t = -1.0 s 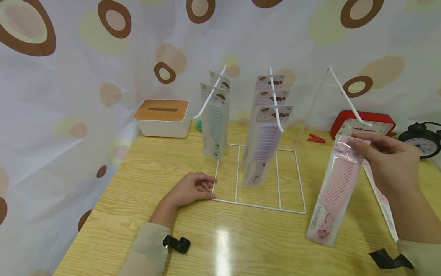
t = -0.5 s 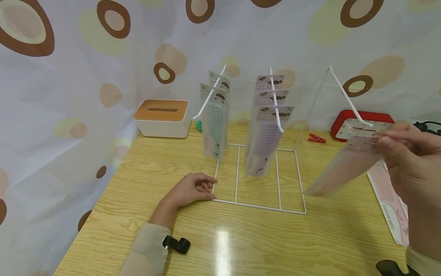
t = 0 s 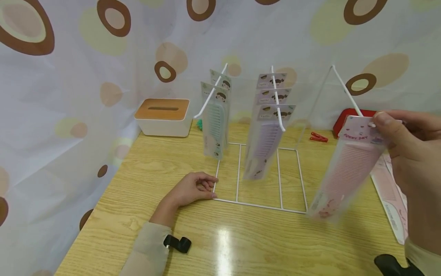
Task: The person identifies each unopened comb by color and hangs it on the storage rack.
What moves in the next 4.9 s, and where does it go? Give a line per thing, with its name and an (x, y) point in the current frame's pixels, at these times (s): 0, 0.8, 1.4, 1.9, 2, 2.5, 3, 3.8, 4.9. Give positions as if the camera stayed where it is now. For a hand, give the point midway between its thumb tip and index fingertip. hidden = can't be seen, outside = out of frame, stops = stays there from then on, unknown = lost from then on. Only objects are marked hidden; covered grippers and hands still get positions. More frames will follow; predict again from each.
pink comb in clear packaging: (347, 169) (318, 115) (319, 117) (318, 112) stops
pink comb in clear packaging: (390, 197) (390, 197) (390, 197) (390, 197) (390, 197) (390, 197) (391, 197) (376, 200) (369, 195)
right hand: (377, 115) (344, 79) (347, 87) (355, 128) (358, 134) (370, 149) (367, 158) (361, 152) (391, 132)

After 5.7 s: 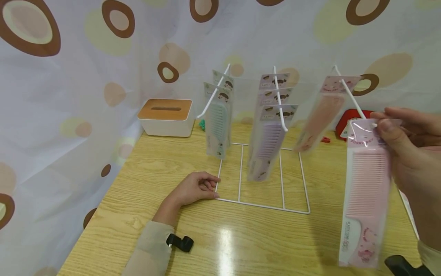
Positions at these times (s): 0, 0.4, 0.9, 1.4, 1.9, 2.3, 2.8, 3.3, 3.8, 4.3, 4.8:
pink comb in clear packaging: (367, 192) (346, 152) (334, 133) (326, 125) stops
pink comb in clear packaging: (408, 209) (408, 209) (408, 209) (408, 209) (408, 209) (408, 209) (412, 195) (406, 204) (398, 189) (398, 166) (363, 173)
right hand: (381, 116) (365, 98) (356, 89) (368, 104) (386, 136) (394, 152) (400, 160) (371, 160) (388, 145) (408, 140) (392, 125)

